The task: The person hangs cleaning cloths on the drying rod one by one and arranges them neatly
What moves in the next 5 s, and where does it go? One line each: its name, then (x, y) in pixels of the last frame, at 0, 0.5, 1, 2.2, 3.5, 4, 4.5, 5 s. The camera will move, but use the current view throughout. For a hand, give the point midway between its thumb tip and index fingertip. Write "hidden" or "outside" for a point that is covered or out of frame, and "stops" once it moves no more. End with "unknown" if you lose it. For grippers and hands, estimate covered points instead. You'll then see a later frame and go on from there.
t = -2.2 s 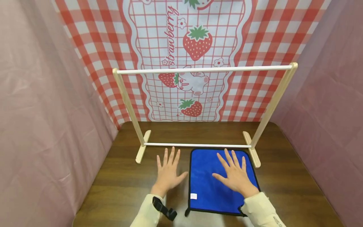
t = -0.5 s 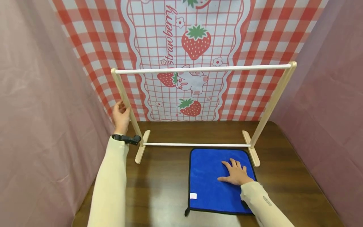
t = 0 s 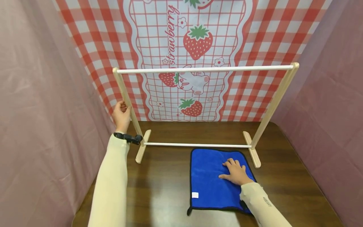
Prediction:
blue cleaning cloth with black trim: (222, 178) (221, 174) (222, 174) (227, 138) (235, 89) (235, 68) (237, 66) (236, 71)
right hand: (223, 170) (225, 169) (226, 168) (230, 134) (241, 79) (247, 49) (245, 39) (244, 46)

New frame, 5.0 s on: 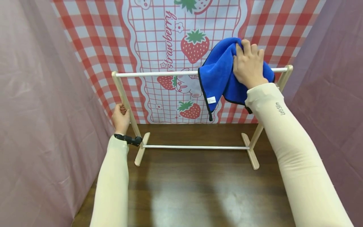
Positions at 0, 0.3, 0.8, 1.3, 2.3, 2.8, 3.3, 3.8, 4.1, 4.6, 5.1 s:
blue cleaning cloth with black trim: (231, 73) (231, 76) (231, 80) (230, 81) (231, 83) (233, 84) (233, 84) (233, 84) (233, 84) (238, 78) (241, 62)
left hand: (131, 107) (131, 107) (135, 103) (169, 86) (202, 84) (203, 84) (203, 83) (203, 83) (201, 80) (197, 70) (192, 56)
right hand: (239, 49) (238, 54) (237, 61) (237, 63) (237, 62) (252, 51) (279, 63) (270, 80) (272, 76) (280, 56) (293, 38)

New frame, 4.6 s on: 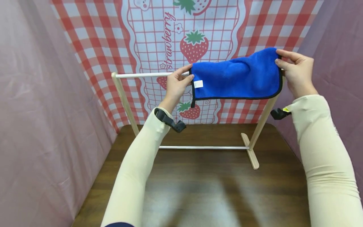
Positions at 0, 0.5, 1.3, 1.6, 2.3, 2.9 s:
blue cleaning cloth with black trim: (237, 78) (240, 62) (233, 81) (234, 83) (232, 88) (231, 89)
left hand: (196, 70) (191, 57) (191, 67) (191, 73) (191, 83) (191, 86)
right hand: (278, 56) (290, 38) (280, 55) (280, 62) (279, 77) (277, 82)

